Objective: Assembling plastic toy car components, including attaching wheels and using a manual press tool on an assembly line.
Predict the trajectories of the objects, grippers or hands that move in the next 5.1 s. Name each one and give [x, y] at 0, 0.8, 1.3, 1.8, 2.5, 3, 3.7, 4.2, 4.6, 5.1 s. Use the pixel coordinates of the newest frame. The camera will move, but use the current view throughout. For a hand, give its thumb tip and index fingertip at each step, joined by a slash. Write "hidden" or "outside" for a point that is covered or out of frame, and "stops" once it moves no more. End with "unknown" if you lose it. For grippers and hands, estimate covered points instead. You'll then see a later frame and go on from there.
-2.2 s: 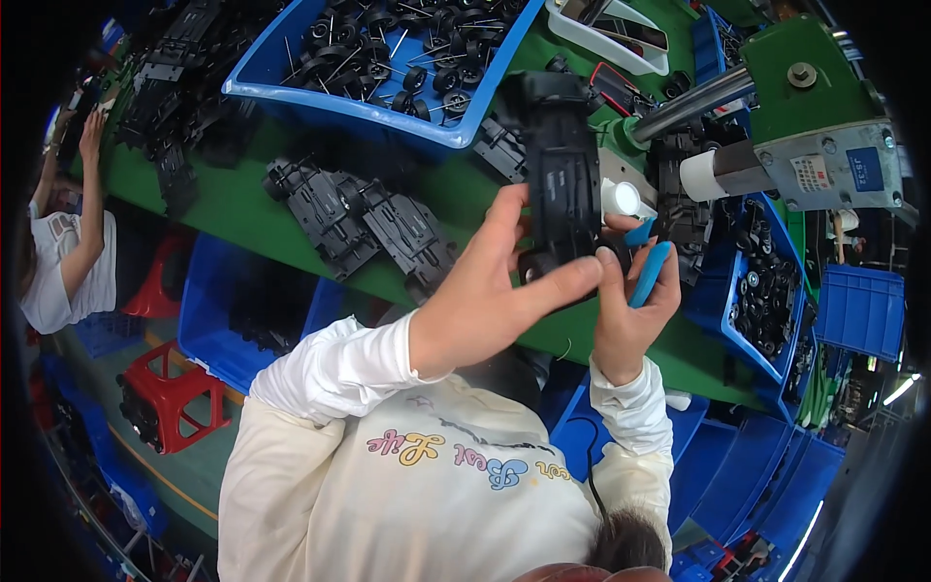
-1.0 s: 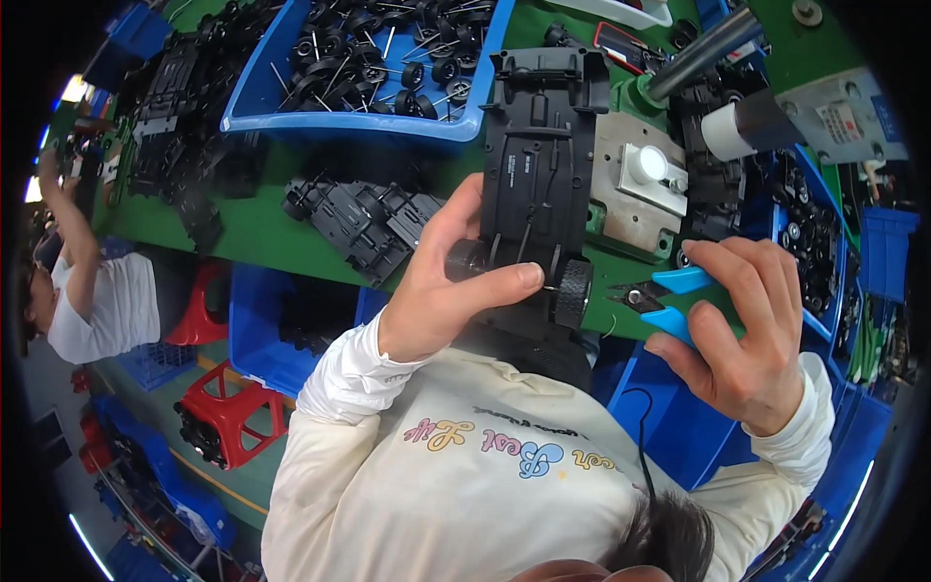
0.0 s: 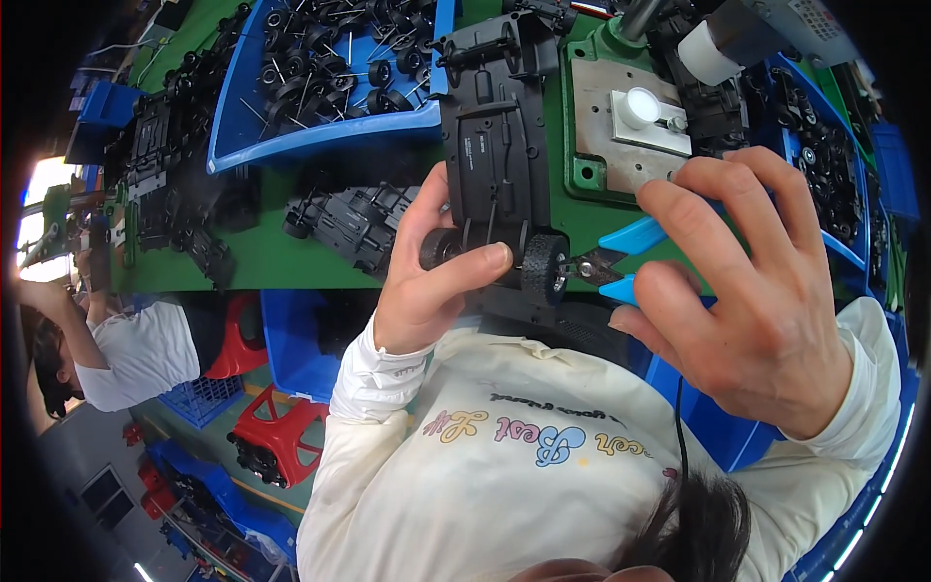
black toy car chassis with wheels: [496, 164] [498, 161] [500, 161] [502, 158] [513, 160] [523, 165] [511, 164] [511, 165] [491, 156] [487, 157]
left hand: [508, 251]/[496, 155] [510, 251]/[495, 158] [514, 248]/[498, 159] [518, 245]/[501, 161] [527, 233]/[512, 163] [533, 235]/[523, 165] [497, 243]/[515, 165] [506, 244]/[515, 164] [510, 240]/[499, 153] [509, 240]/[497, 161]
right hand: [661, 330]/[688, 286] [650, 317]/[679, 289] [642, 313]/[673, 279] [644, 314]/[675, 277] [649, 279]/[671, 208] [662, 298]/[679, 255] [663, 321]/[706, 277] [633, 305]/[669, 262] [641, 320]/[679, 290] [652, 304]/[679, 292]

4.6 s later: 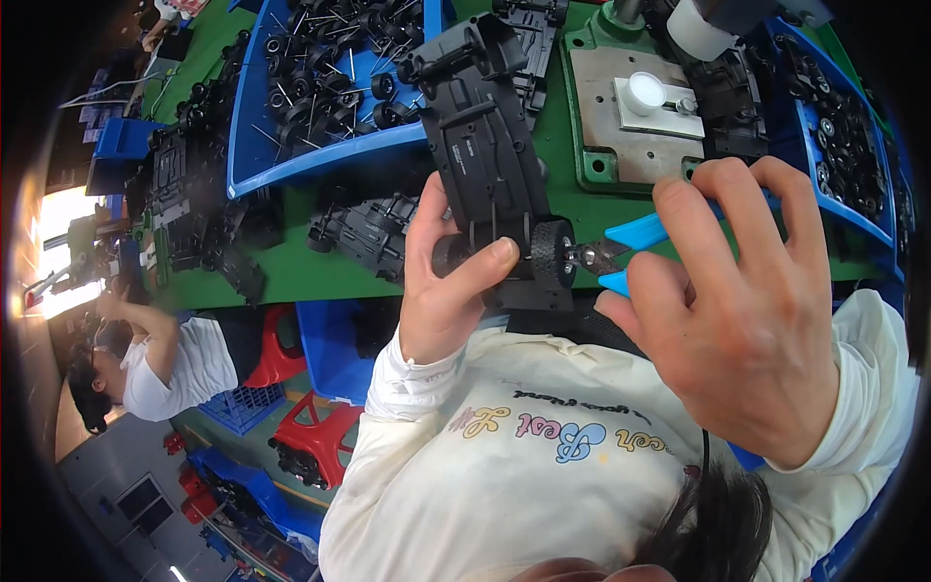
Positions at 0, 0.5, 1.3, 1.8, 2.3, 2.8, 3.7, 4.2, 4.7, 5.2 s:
black toy car chassis with wheels: [487, 163] [484, 164] [453, 165] [492, 168] [480, 171] [481, 169] [514, 174] [551, 210] [561, 212] [519, 172]
blue-handled cutting pliers: [628, 256] [619, 264] [658, 269] [625, 284] [625, 275] [616, 273] [644, 264] [640, 285] [644, 290] [632, 293]
left hand: [512, 246]/[497, 158] [513, 244]/[496, 166] [480, 244]/[466, 166] [501, 261]/[493, 167] [508, 265]/[495, 177] [511, 253]/[491, 178] [503, 256]/[518, 177] [506, 283]/[548, 198] [528, 285]/[559, 202] [527, 267]/[538, 165]
right hand: [651, 319]/[685, 288] [664, 301]/[689, 289] [673, 334]/[709, 299] [653, 347]/[689, 309] [641, 333]/[674, 303] [634, 318]/[671, 300] [647, 315]/[706, 259] [659, 342]/[717, 279] [659, 346]/[710, 294] [644, 308]/[690, 315]

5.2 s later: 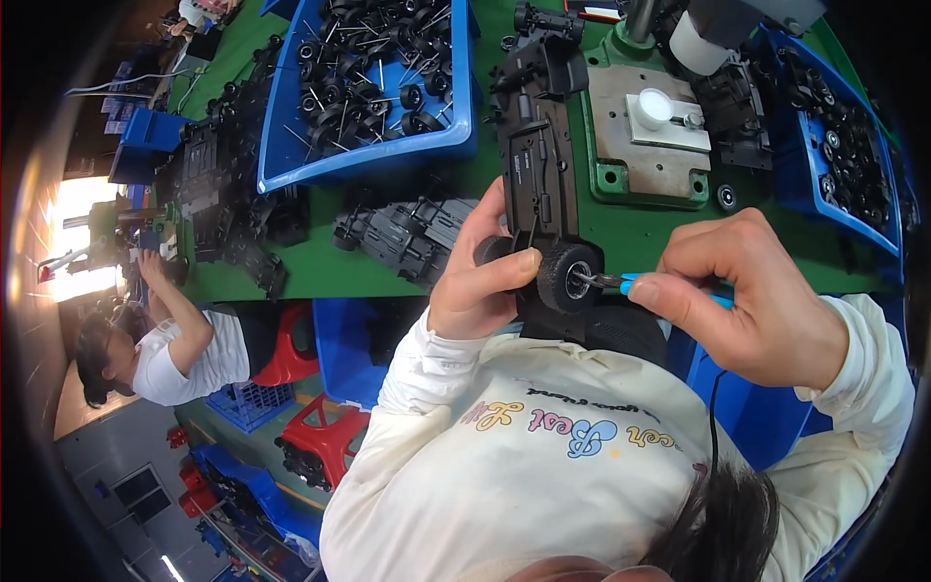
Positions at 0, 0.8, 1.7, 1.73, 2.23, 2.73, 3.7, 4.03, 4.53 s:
black toy car chassis with wheels: [535, 175] [489, 148] [444, 167] [440, 170] [441, 172] [451, 161] [597, 183] [626, 198] [644, 218]
blue-handled cutting pliers: [637, 285] [626, 317] [661, 339] [659, 331] [641, 255] [643, 243] hidden hidden hidden
left hand: [541, 259]/[553, 171] [516, 257]/[489, 135] [462, 278]/[453, 131] [459, 282]/[448, 130] [470, 288]/[449, 154] [465, 272]/[463, 147] [596, 283]/[566, 201] [611, 305]/[594, 224] [611, 312]/[602, 243]
right hand: [648, 298]/[692, 307] [629, 262]/[662, 353] [671, 363]/[675, 362] [665, 354]/[673, 347] [641, 272]/[657, 258] [645, 260]/[655, 244] [624, 337]/[649, 223] [639, 276]/[609, 232] [620, 293]/[609, 248]

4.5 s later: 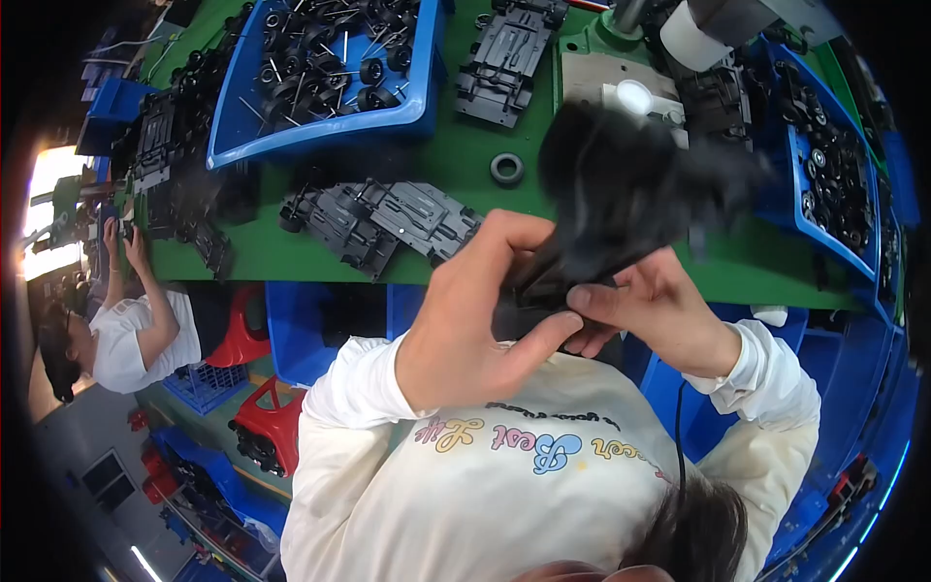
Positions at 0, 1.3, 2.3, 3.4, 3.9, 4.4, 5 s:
black toy car chassis with wheels: [611, 218] [501, 223] [498, 206] [392, 176] [385, 139] [427, 140] [460, 151]
left hand: [565, 318]/[560, 243] [518, 327]/[532, 229] [522, 387]/[547, 314] [416, 298]/[436, 247] [424, 257]/[446, 204] [465, 279]/[479, 228] [498, 284]/[507, 236]
right hand: [576, 297]/[569, 246] [555, 337]/[541, 326] [542, 378]/[528, 384] [448, 304]/[435, 292] [442, 257]/[429, 239] [478, 285]/[468, 257] [513, 298]/[521, 284]

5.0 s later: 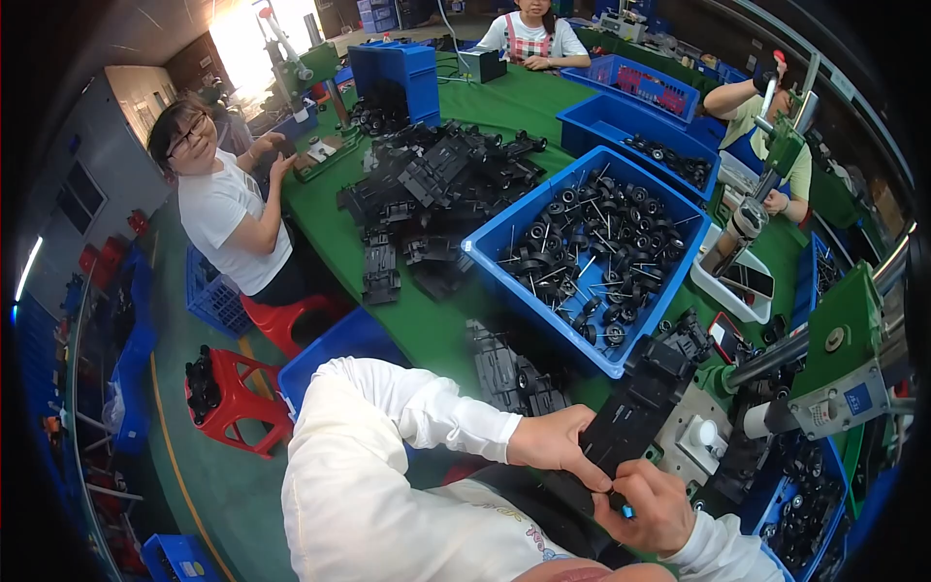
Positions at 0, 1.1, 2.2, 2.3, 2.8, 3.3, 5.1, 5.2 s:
black toy car chassis with wheels: [633, 416] [603, 416] [617, 443] [621, 445] [631, 466] [629, 467] [619, 464] [619, 464]
left hand: [600, 488]/[616, 468] [580, 472]/[596, 461] [600, 487]/[616, 474] [602, 492]/[618, 477] [609, 518]/[618, 502] [601, 529]/[617, 510] [565, 516]/[588, 487] [566, 516]/[588, 487]
right hand: [599, 498]/[617, 493] [587, 482]/[602, 472] [600, 503]/[618, 491] [608, 506]/[621, 500] [623, 531]/[627, 534] [605, 543]/[620, 532] [588, 513]/[568, 515] [590, 512]/[568, 519]

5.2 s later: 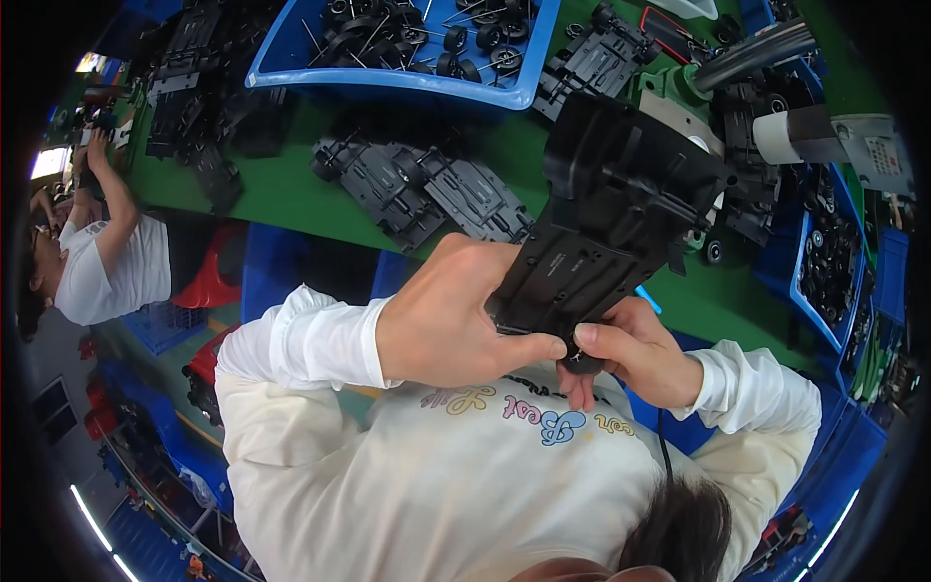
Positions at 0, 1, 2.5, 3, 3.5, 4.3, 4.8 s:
black toy car chassis with wheels: [592, 237] [551, 181] [546, 161] [578, 164] [568, 164] [567, 163] [559, 181]
left hand: [546, 344]/[559, 289] [564, 285]/[578, 240] [548, 277]/[559, 225] [571, 282]/[573, 228] [571, 287]/[570, 243] [575, 290]/[583, 236] [569, 304]/[580, 245]
right hand: [578, 329]/[554, 339] [564, 303]/[577, 265] [569, 298]/[593, 270] [593, 289]/[591, 292] [592, 284]/[587, 294] [598, 275]/[598, 290] [595, 282]/[591, 316]

